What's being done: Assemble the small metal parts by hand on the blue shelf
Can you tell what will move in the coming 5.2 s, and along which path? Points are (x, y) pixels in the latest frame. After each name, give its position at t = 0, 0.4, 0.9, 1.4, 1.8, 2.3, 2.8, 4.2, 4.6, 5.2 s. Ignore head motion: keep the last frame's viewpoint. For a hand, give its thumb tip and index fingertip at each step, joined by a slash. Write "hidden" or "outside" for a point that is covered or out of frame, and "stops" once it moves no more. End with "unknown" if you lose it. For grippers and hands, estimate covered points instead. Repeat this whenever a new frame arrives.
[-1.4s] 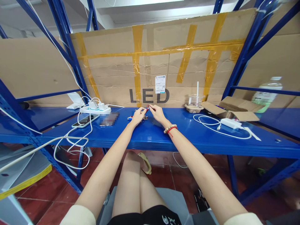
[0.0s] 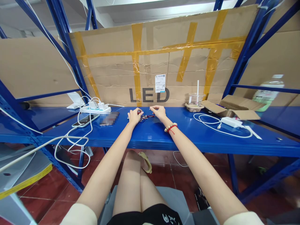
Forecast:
red pen-like part: (152, 109) (151, 116) hidden hidden hidden hidden hidden hidden hidden hidden
left hand: (143, 112)/(143, 112) (140, 114)/(142, 114) (148, 113)/(147, 110) (134, 116)/(133, 114) (134, 114)/(134, 113) (141, 116)/(140, 116) (146, 108)/(146, 105) (135, 116)/(136, 112) (137, 117)/(137, 116) (137, 113)/(136, 113)
right hand: (150, 107)/(150, 109) (153, 113)/(152, 113) (147, 110)/(146, 109) (156, 113)/(155, 111) (156, 112)/(154, 111) (155, 112)/(152, 111) (146, 113)/(145, 108) (152, 112)/(150, 112) stops

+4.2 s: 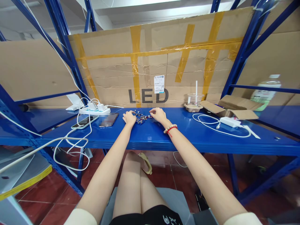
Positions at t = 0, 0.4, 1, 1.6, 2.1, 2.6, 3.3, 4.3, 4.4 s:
left hand: (134, 117)/(136, 114) (136, 118)/(136, 117) (136, 114)/(135, 114) (141, 111)/(145, 110) (141, 111)/(145, 109) (143, 110)/(144, 109) (143, 109)/(145, 110) (137, 114)/(144, 113) (138, 113)/(143, 110)
right hand: (151, 113)/(149, 113) (151, 114)/(148, 113) (150, 114)/(148, 114) (142, 113)/(142, 112) (142, 111)/(142, 110) (147, 110)/(145, 107) (146, 112)/(145, 113) (148, 110)/(148, 111) (149, 110)/(149, 112)

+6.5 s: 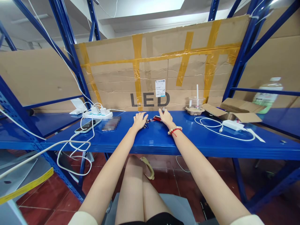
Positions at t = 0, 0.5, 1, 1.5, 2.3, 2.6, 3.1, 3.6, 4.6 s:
right hand: (160, 109)/(161, 113) (148, 116)/(147, 115) (146, 115)/(145, 112) (148, 116)/(145, 112) (147, 112)/(144, 111) (147, 111)/(145, 110) (149, 111)/(146, 110) stops

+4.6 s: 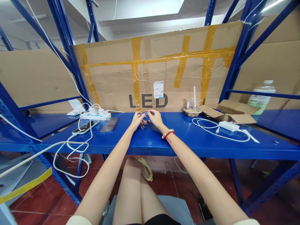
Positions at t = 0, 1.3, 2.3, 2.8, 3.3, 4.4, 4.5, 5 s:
silver pen-like part: (146, 112) (144, 113) (145, 115) (146, 115) (146, 114) (152, 109) (154, 108) (148, 117)
left hand: (146, 113)/(144, 112) (141, 113)/(144, 117) (143, 114)/(145, 118) (143, 114)/(146, 117) (144, 112)/(145, 118) (143, 114)/(144, 113) (143, 114)/(143, 113) (139, 110)/(142, 117)
right hand: (149, 112)/(145, 112) (144, 115)/(143, 114) (144, 118)/(145, 119) (145, 117)/(144, 116) (145, 115)/(145, 117) (153, 109)/(151, 108) (155, 109)/(153, 108) (147, 118)/(147, 116)

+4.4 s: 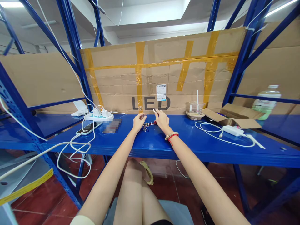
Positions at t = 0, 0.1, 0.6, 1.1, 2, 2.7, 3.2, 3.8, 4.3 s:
silver pen-like part: (155, 111) (157, 111) (151, 119) hidden hidden hidden hidden hidden hidden
blue pen-like part: hidden hidden hidden hidden hidden hidden (148, 118) (154, 113) hidden
left hand: (146, 116)/(147, 115) (146, 116)/(146, 115) (142, 112)/(145, 119) (143, 113)/(144, 121) (141, 121)/(140, 119) (137, 123)/(136, 122) (136, 117)/(136, 119) (141, 121)/(142, 121) (145, 123)/(147, 123)
right hand: (156, 111)/(154, 110) (158, 111)/(156, 111) (150, 120)/(150, 118) (148, 121)/(149, 124) (149, 119)/(150, 121) (142, 128)/(144, 127) (146, 121)/(146, 119) (155, 113)/(153, 111) (159, 115)/(160, 115)

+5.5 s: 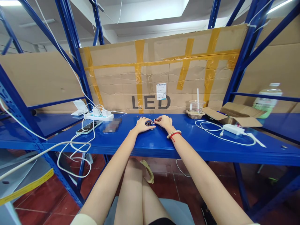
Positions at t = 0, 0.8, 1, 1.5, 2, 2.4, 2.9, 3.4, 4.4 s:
dark red pen-like part: hidden hidden hidden hidden (151, 116) (146, 118) (140, 116) (138, 115) (142, 118)
left hand: (155, 127)/(152, 122) (150, 125)/(148, 122) (150, 125)/(148, 122) (151, 125)/(148, 122) (151, 123)/(149, 121) (147, 120)/(146, 120) (142, 116)/(142, 116) (139, 115)/(139, 116) (144, 122)/(144, 121)
right hand: (154, 121)/(156, 122) (154, 118)/(156, 119) (153, 120)/(154, 121) (153, 123)/(153, 123) (150, 117)/(149, 116) (149, 119)/(148, 118) (144, 127)/(143, 125) (146, 125)/(144, 125) (148, 124)/(146, 124)

